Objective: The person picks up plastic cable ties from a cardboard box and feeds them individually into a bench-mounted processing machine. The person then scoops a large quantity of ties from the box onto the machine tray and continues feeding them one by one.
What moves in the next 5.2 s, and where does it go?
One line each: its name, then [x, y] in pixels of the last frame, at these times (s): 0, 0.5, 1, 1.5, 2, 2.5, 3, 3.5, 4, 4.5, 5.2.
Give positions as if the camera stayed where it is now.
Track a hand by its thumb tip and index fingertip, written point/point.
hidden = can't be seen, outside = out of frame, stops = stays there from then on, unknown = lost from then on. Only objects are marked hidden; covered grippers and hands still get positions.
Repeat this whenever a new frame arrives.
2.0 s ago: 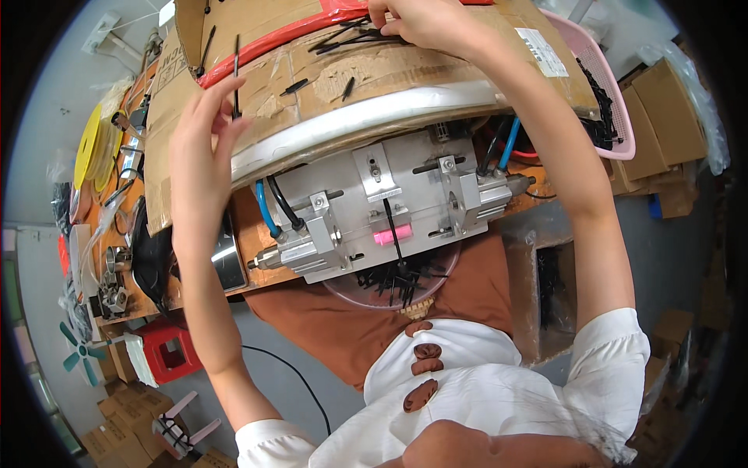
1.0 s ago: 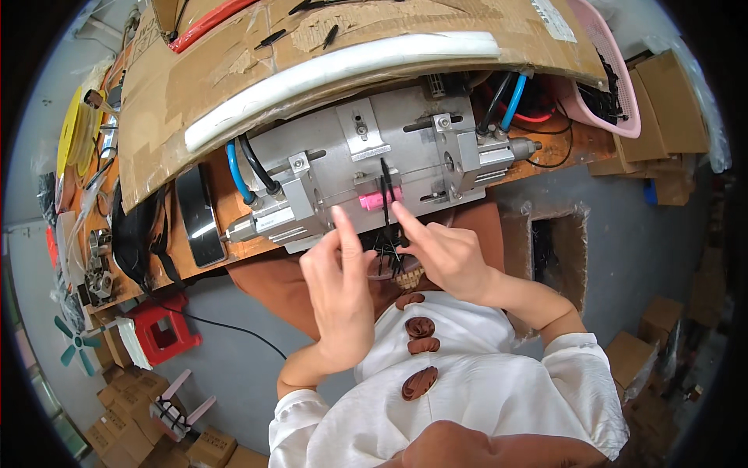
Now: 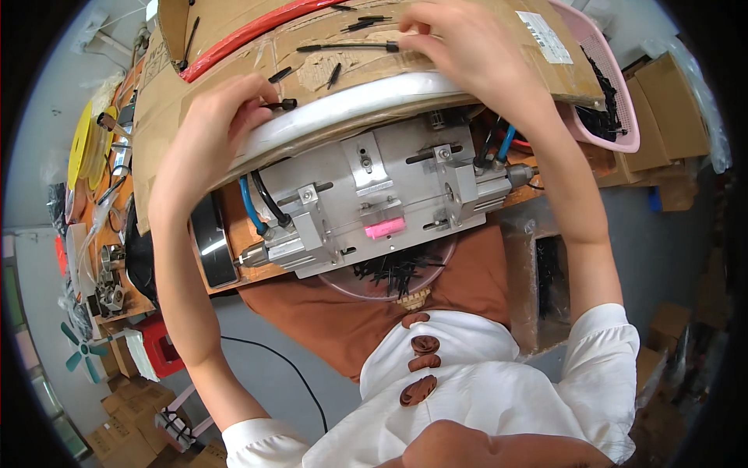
black cable tie: [276, 105] [258, 134] [379, 214] [383, 211] hidden hidden hidden hidden hidden hidden hidden
black cable tie: [348, 47] [331, 48] [383, 122] [442, 222] [383, 213] hidden hidden hidden hidden hidden hidden
handful of short black plastic scraps: hidden hidden hidden hidden hidden [350, 48] [357, 45] [337, 64] [345, 45] [416, 21] hidden
left hand: [267, 96]/[260, 89] [291, 191]/[282, 174] [388, 273]/[385, 227] [388, 274]/[384, 226] [374, 289]/[361, 246] [344, 273]/[328, 234] [280, 95]/[262, 70] [324, 78]/[313, 47] [333, 72]/[338, 34] [419, 34]/outside [320, 173]/[311, 122]
right hand: [413, 37]/[417, 23] [380, 36]/[374, 17] [480, 36]/[469, 15] [439, 238]/[440, 189] [396, 270]/[385, 228] [378, 2]/outside [363, 25]/[365, 18] [353, 65]/[350, 47] [365, 37]/[358, 25] [417, 15]/[394, 14] [615, 52]/[615, 45]

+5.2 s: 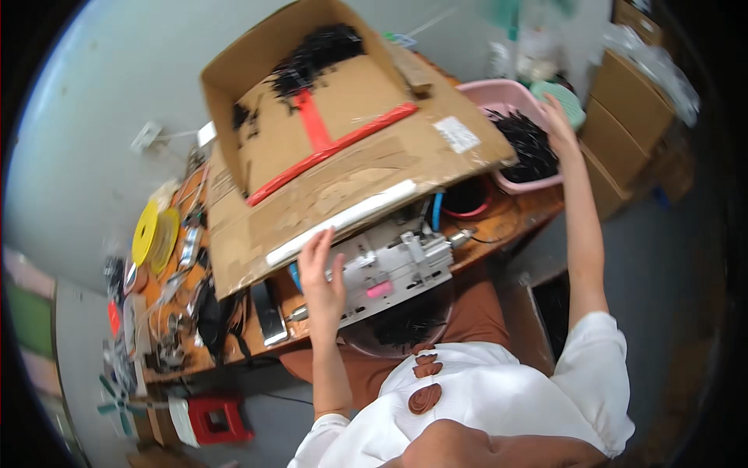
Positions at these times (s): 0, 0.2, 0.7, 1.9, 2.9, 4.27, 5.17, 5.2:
left hand: [335, 257]/[326, 230] [310, 293]/[300, 275] [318, 385]/[327, 391] [361, 366]/[361, 370] [267, 319]/[274, 306] [278, 55]/[266, 73] [279, 54]/[277, 64] [281, 57]/[281, 64]
right hand: [533, 99]/[537, 90] [547, 124]/[546, 114] [529, 219]/[525, 210] [473, 190]/[463, 182] [511, 170]/[503, 142] [314, 35]/[329, 37] [303, 40]/[322, 45] [303, 41]/[322, 47]

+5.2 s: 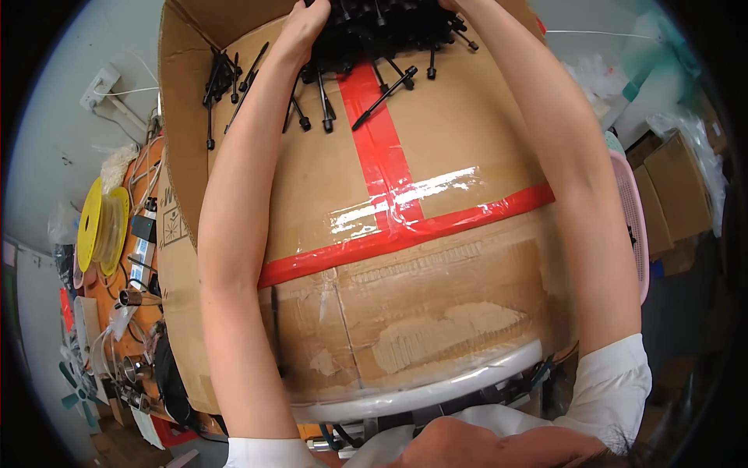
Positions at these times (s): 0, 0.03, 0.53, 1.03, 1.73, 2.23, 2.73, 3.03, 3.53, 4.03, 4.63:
large pile of black cable ties: [383, 29] [384, 30] [403, 104] [435, 177] [423, 216] [411, 230] stops
small bunch of black cable ties: [228, 78] [228, 78] [228, 78] [228, 78] [228, 78] [235, 102] [238, 114] [239, 155] [234, 188] [229, 241] [229, 241]
left hand: outside outside/[318, 0] [340, 53]/[330, 61] [369, 131]/[346, 113] [289, 139]/[261, 119] [248, 49]/[212, 53] [243, 79]/[228, 69] [253, 137]/[237, 112] [233, 149]/[219, 119] [379, 391]/[383, 377] [391, 318]/[380, 307]
right hand: outside outside [387, 24]/[386, 54] [434, 85]/[424, 93] [468, 291]/[498, 205] [481, 340]/[503, 262] [479, 333]/[494, 263] [473, 305]/[493, 247] [474, 282]/[496, 232] [488, 319]/[480, 320] [459, 275]/[432, 265]

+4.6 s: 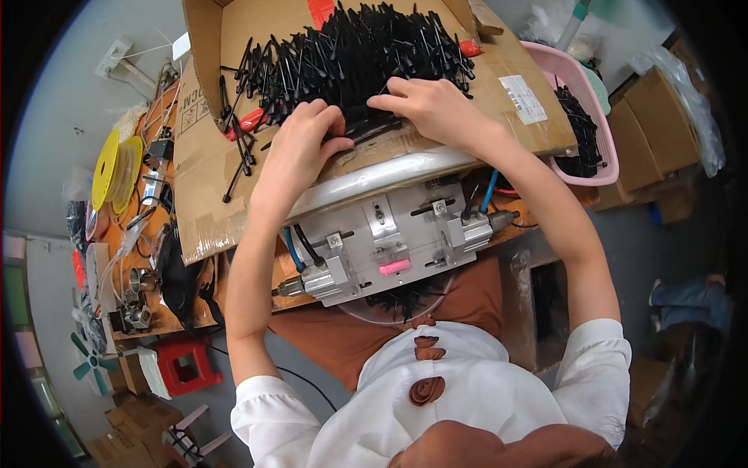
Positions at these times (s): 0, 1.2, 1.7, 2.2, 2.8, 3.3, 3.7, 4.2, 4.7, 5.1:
open cardboard box with red tape: [327, 23] [317, 6] [311, 12] stops
black cable tie: hidden hidden hidden hidden hidden hidden hidden [229, 152] [260, 113] [207, 97]
black cable tie: hidden hidden hidden hidden hidden hidden hidden [366, 77] [410, 70] [457, 43]
left hand: [346, 140]/[336, 129] [208, 75]/[211, 76] [183, 76]/[178, 71] [432, 312]/[425, 308] [419, 308]/[419, 300] [430, 311]/[430, 305] [426, 322]/[428, 311] [245, 167]/[233, 154] [257, 123]/[252, 112] [193, 103]/[203, 93]
right hand: [401, 113]/[373, 99] outside outside [485, 301]/[477, 295] [469, 234]/[464, 227] [420, 133]/[411, 119] [327, 112]/[325, 104] [360, 79]/[360, 77] [395, 85]/[404, 79] [442, 50]/[436, 45]

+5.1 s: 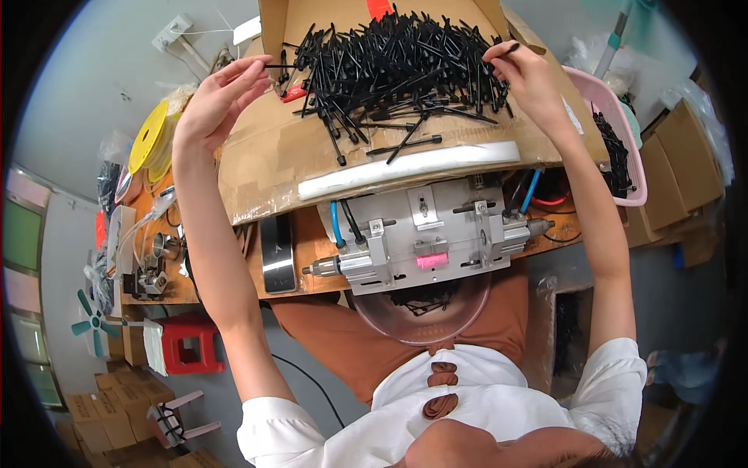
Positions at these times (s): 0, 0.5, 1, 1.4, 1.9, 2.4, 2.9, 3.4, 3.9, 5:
black cable tie: [276, 67] [424, 254] [430, 245] [435, 271] hidden hidden hidden hidden hidden hidden
black cable tie: [505, 54] [584, 143] [581, 167] [444, 257] [429, 249] hidden hidden hidden hidden hidden
black cable tie: [332, 138] [332, 138] [332, 138] [332, 138] [332, 138] [329, 133] [323, 145] [309, 155] [426, 242] hidden
black cable tie: hidden hidden hidden hidden hidden hidden [369, 111] [453, 102] [559, 108] [430, 248]
left hand: [263, 67]/[271, 64] [422, 309]/[422, 270] [429, 297]/[432, 256] [406, 307]/[400, 265] [397, 300]/[391, 258] [340, 161]/[337, 151] [329, 175]/[329, 161] [312, 202]/[306, 177] [428, 298]/[430, 257] [329, 141]/[321, 128]
right hand: [491, 59]/[487, 54] [566, 172]/[571, 153] [563, 217]/[567, 202] [446, 296]/[444, 257] [436, 300]/[431, 258] [373, 136]/[372, 131] [378, 124]/[389, 114] [411, 61]/[411, 56] [578, 99]/[555, 101] [435, 296]/[430, 259]

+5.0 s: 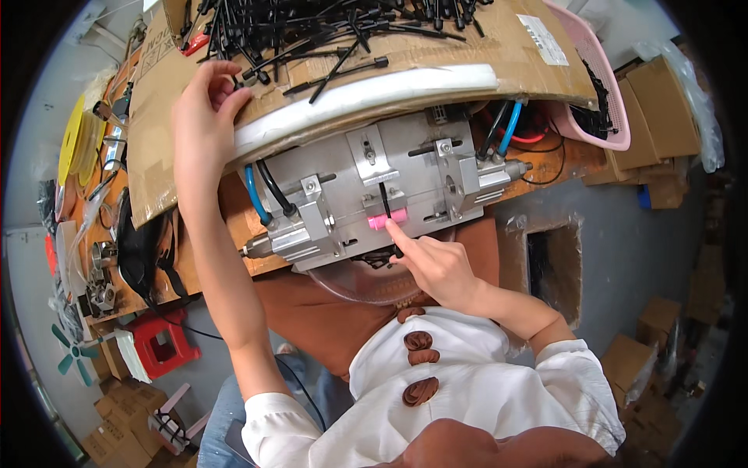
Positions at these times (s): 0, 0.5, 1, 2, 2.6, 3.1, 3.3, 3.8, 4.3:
black cable tie: [233, 77] [268, 165] [387, 201] hidden hidden hidden hidden hidden hidden
black cable tie: [333, 73] [334, 79] [354, 121] [390, 201] hidden hidden hidden hidden hidden
black cable tie: hidden hidden [344, 43] [344, 43] [244, 94] [232, 99] [283, 130] [385, 200] [387, 222]
black cable tie: hidden hidden hidden hidden hidden outside outside [598, 49] [418, 207]
left hand: [245, 91]/[234, 78] [294, 230]/[275, 181] [392, 260]/[391, 213] [319, 150]/[316, 104] [225, 134]/[236, 122] [247, 150]/[238, 101] [333, 245]/[314, 190] [395, 258]/[395, 215] [386, 272]/[379, 221]
right hand: [398, 259]/[388, 220] [371, 53]/[373, 52] outside [411, 254]/[395, 213] [345, 28]/[341, 27] outside outside [633, 77]/[587, 38] [420, 254]/[424, 208]

